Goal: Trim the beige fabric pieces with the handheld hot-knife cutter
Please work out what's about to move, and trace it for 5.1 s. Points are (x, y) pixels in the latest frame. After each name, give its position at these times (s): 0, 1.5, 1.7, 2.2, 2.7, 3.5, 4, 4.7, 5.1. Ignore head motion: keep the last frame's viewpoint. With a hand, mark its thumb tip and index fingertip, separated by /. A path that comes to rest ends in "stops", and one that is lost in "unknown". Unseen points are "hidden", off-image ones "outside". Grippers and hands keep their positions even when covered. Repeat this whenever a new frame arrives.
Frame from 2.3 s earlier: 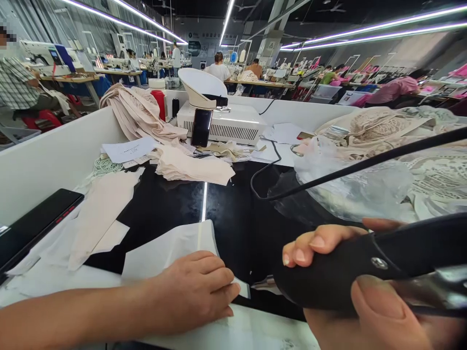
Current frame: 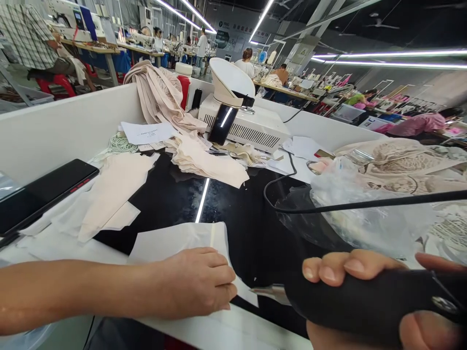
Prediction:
black handheld hot-knife cutter: (423, 311) (419, 314) (415, 310) (441, 333) outside (404, 258) (403, 252) (392, 241) (366, 235)
pale beige fabric piece: (190, 245) (188, 244) (188, 244) (188, 243) (217, 257) (206, 266) (206, 267) (200, 268) (200, 268)
left hand: (232, 303)/(225, 291) (226, 288)/(219, 291) (223, 287)/(220, 290) (228, 291)/(216, 292) (213, 247)/(215, 254) (225, 274)/(243, 255) (231, 277)/(244, 259) (226, 279)/(236, 260) (225, 278)/(234, 258)
right hand: (381, 281)/(396, 247) (362, 291)/(377, 258) (356, 281)/(375, 256) (384, 309)/(406, 278) (380, 252)/(411, 249) (332, 239)/(353, 235) (330, 234)/(349, 229) (325, 228)/(345, 227) (314, 224)/(325, 220)

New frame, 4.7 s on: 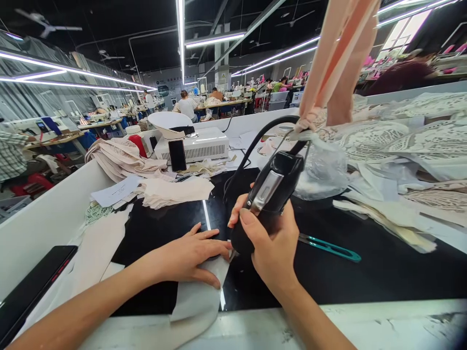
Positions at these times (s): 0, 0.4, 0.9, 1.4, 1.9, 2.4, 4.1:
black handheld hot-knife cutter: (269, 194) (261, 197) (262, 204) (261, 211) (264, 207) (276, 203) hidden
pale beige fabric piece: (200, 295) (199, 295) (199, 296) (198, 298) (198, 298) (210, 288) (203, 290)
left hand: (225, 292)/(230, 268) (224, 291)/(227, 267) (221, 290)/(232, 264) (218, 289)/(234, 260) (222, 291)/(236, 258) (204, 292)/(204, 296) (201, 259)/(211, 255)
right hand: (235, 205)/(250, 198) (232, 205)/(242, 199) (228, 213)/(241, 204) (224, 224)/(237, 211) (227, 220)/(241, 205) (238, 215)/(247, 210) unknown

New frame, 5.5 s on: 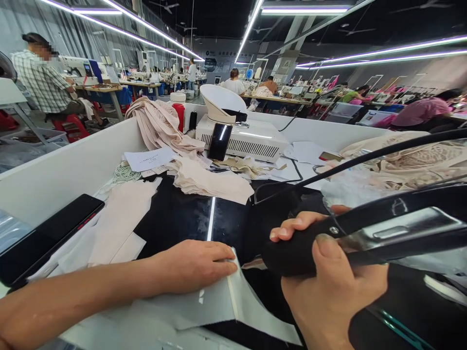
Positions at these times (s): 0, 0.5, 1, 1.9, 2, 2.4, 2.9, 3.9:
black handheld hot-knife cutter: (379, 231) (366, 225) (400, 244) (398, 251) (396, 252) outside (435, 291) (406, 271)
pale beige fabric piece: (217, 301) (217, 299) (219, 304) (218, 305) (219, 305) (220, 303) (199, 259) (201, 267)
left hand: (222, 268)/(232, 270) (221, 269)/(228, 272) (240, 288)/(237, 283) (234, 287)/(238, 285) (235, 288)/(238, 286) (237, 291)/(241, 283) (240, 298)/(237, 301) (239, 307)/(248, 310)
right hand: (304, 221)/(334, 209) (296, 219)/(327, 209) (322, 234)/(353, 223) (320, 244)/(355, 232) (314, 243)/(347, 233) (393, 278)/(419, 259) (373, 288)/(394, 268) (344, 268)/(362, 265)

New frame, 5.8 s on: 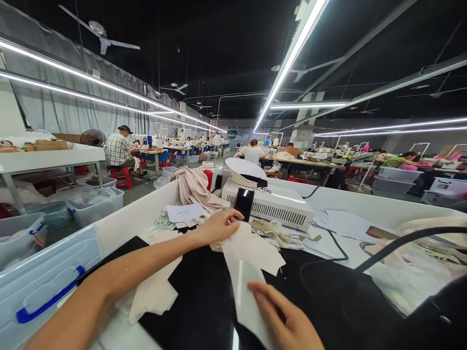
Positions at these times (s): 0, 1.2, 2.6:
pale beige fabric piece: (244, 267) (242, 246) (232, 241)
left hand: (238, 225)/(243, 222) (226, 224)/(222, 218) outside
right hand: (255, 283)/(251, 281) (260, 232)/(265, 238) (260, 249)/(262, 248)

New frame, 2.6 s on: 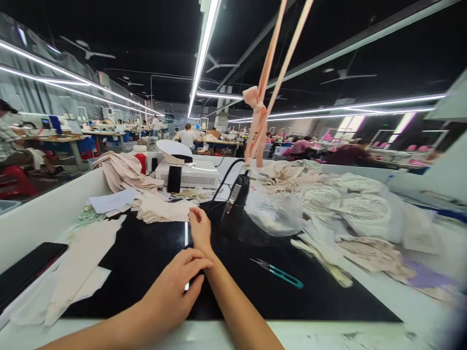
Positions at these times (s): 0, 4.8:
left hand: (200, 278)/(217, 270) (179, 262)/(163, 271)

